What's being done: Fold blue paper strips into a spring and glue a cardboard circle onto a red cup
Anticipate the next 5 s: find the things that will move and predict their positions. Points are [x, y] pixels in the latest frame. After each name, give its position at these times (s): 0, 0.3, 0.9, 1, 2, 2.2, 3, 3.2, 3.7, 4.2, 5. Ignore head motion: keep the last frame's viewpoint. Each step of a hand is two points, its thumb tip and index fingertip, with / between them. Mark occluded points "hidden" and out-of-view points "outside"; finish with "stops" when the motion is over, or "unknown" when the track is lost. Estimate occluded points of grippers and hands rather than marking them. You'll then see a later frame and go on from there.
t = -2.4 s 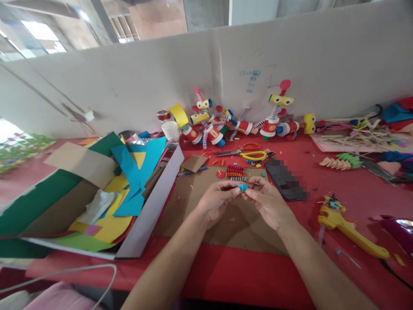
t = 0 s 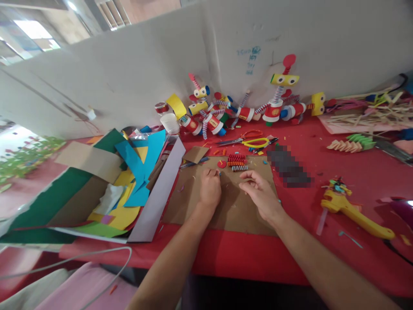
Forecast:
blue folded paper spring: hidden hidden [217, 171] [216, 170] [217, 169] [217, 169] [223, 167] [228, 173] [237, 180] [238, 177] [226, 166]
left hand: [219, 174]/[223, 175] [219, 175]/[223, 176] [216, 175]/[219, 165] [217, 176]/[219, 162] [217, 176]/[215, 169] [219, 175]/[216, 174] [227, 172]/[227, 171] [232, 179]/[232, 177] [236, 187]/[236, 177] [235, 186]/[236, 176] [229, 173]/[227, 167]
right hand: [240, 184]/[242, 178] [240, 184]/[241, 178] [242, 180]/[244, 176] [242, 181]/[244, 176] [251, 179]/[248, 177] [248, 180]/[245, 179] [237, 182]/[237, 174] [235, 188]/[234, 168] [238, 188]/[235, 173] [236, 188]/[237, 167] [241, 181]/[241, 168]

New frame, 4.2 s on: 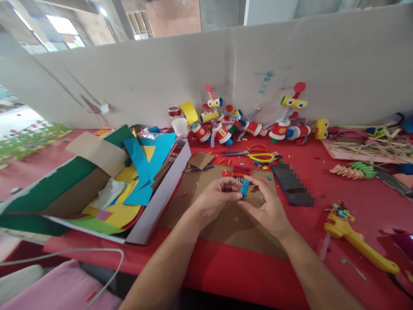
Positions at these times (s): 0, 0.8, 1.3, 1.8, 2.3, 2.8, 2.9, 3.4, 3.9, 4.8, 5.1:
blue folded paper spring: [245, 188] [234, 176] [241, 182] [238, 182] [240, 184] stops
left hand: [243, 196]/[244, 186] [236, 183]/[234, 177] [243, 186]/[245, 182] [245, 190]/[240, 180] [246, 188]/[242, 180] [245, 187]/[242, 181] [245, 187]/[242, 182] [248, 189]/[244, 181] [248, 190]/[248, 181] [248, 189]/[247, 178] [248, 189]/[246, 177]
right hand: [242, 199]/[245, 178] [247, 192]/[248, 179] [247, 191]/[246, 182] [248, 190]/[247, 181] [250, 189]/[249, 179] stops

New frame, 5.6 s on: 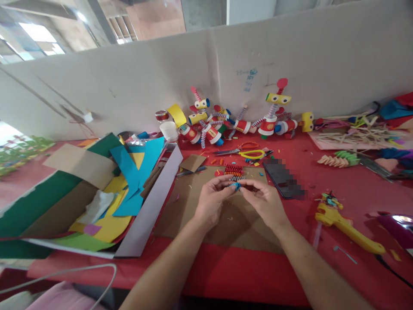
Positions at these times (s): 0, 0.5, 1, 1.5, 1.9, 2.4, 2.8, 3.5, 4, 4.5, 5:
blue folded paper spring: [235, 186] [236, 189] [220, 175] [208, 171] [206, 170] [212, 171] [217, 171] [214, 173] [208, 171] [209, 171] [215, 175]
yellow-handled scissors: [241, 153] [241, 153] [241, 153] [240, 154] [238, 152] [246, 180] [246, 186] [244, 178] [239, 149] [228, 152] [228, 152]
left hand: [237, 187]/[235, 177] [239, 190]/[236, 179] [218, 175]/[218, 174] [206, 171]/[206, 170] [205, 170]/[204, 170] [210, 172]/[210, 171] [217, 176]/[217, 171] [214, 173]/[214, 171] [206, 172]/[211, 168] [208, 171]/[211, 169] [219, 177]/[216, 177]
right hand: [241, 188]/[237, 182] [243, 187]/[240, 184] [249, 163]/[245, 168] [252, 154]/[244, 147] [248, 150]/[236, 144] [246, 192]/[246, 172] [248, 192]/[246, 173] [248, 186]/[243, 170] [241, 154]/[235, 145] [228, 151]/[223, 146] [221, 182]/[221, 175]

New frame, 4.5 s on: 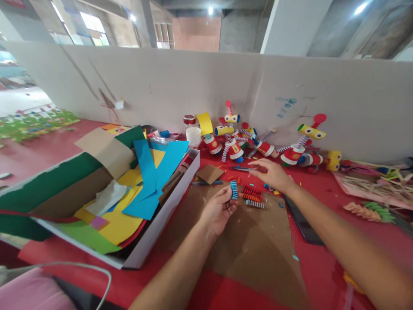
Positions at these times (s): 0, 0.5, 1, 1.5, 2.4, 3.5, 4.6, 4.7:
blue folded paper spring: [234, 189] [240, 196] [250, 194] [243, 194] [245, 197] [250, 176] [241, 177] [241, 177]
left hand: [232, 189]/[235, 187] [245, 199]/[241, 198] [241, 196]/[245, 191] [235, 193]/[240, 193] [241, 202]/[245, 197] [231, 196]/[229, 190] [234, 206]/[242, 200] [238, 208]/[246, 205]
right hand: [253, 172]/[248, 165] [245, 205]/[245, 196] [256, 196]/[252, 189] [256, 203]/[256, 187] [250, 199]/[244, 189] [250, 178]/[247, 170] [265, 220]/[258, 219] [268, 222]/[258, 217]

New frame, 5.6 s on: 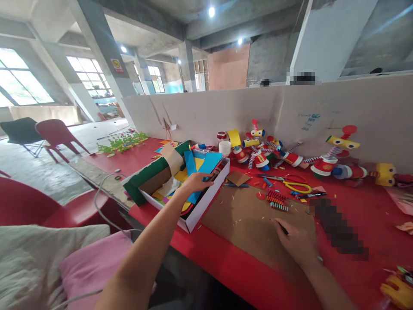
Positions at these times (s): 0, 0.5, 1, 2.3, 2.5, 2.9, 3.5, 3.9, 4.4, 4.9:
red paper cup: hidden hidden [213, 169] [213, 169] [213, 169] [216, 163] [220, 157] [223, 157] [223, 155] [226, 149]
brown cardboard square: [238, 179] [234, 180] hidden [251, 215] stops
brown cardboard piece: hidden hidden [197, 180] [179, 186] stops
blue paper sheet: [206, 165] [206, 165] [206, 165] [195, 157] [197, 156] [198, 160] [197, 158] [205, 173] stops
left hand: [213, 183]/[213, 176] [203, 187]/[207, 176] [188, 178]/[193, 168] [206, 169]/[209, 172] [209, 169]/[210, 171] [222, 166]/[214, 162] [220, 165]/[211, 159] [221, 169]/[216, 160] [222, 165]/[217, 155] [224, 154]/[218, 150]
right hand: [274, 223]/[270, 221] [236, 189]/[235, 178] [248, 185]/[240, 174] [253, 232]/[246, 228] [254, 232]/[247, 228] [257, 230]/[249, 227] stops

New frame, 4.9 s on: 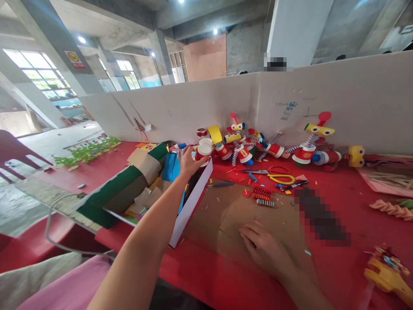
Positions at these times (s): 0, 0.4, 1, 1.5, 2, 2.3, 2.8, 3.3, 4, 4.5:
red paper cup: [203, 150] [210, 151] [271, 211] [266, 212] [238, 189] [232, 189] [238, 193] [239, 195] [257, 207] [268, 219]
brown cardboard square: [238, 219] [238, 219] [238, 219] [238, 219] [238, 219] [238, 219] [252, 231] [259, 224] [260, 229] [260, 229]
left hand: [205, 155]/[197, 151] [213, 149]/[211, 143] [265, 216]/[275, 201] [262, 215]/[264, 200] [234, 180]/[234, 179] [226, 177]/[233, 180] [230, 179]/[238, 183] [232, 180]/[238, 184] [257, 208]/[255, 190] [267, 234]/[269, 206]
right hand: [246, 233]/[238, 234] [248, 231]/[240, 228] [277, 209]/[274, 202] [276, 209]/[273, 212] [277, 210]/[272, 206] [271, 216]/[269, 207] [256, 247]/[250, 220] [260, 242]/[259, 205] [288, 205]/[284, 211] [292, 203]/[285, 211]

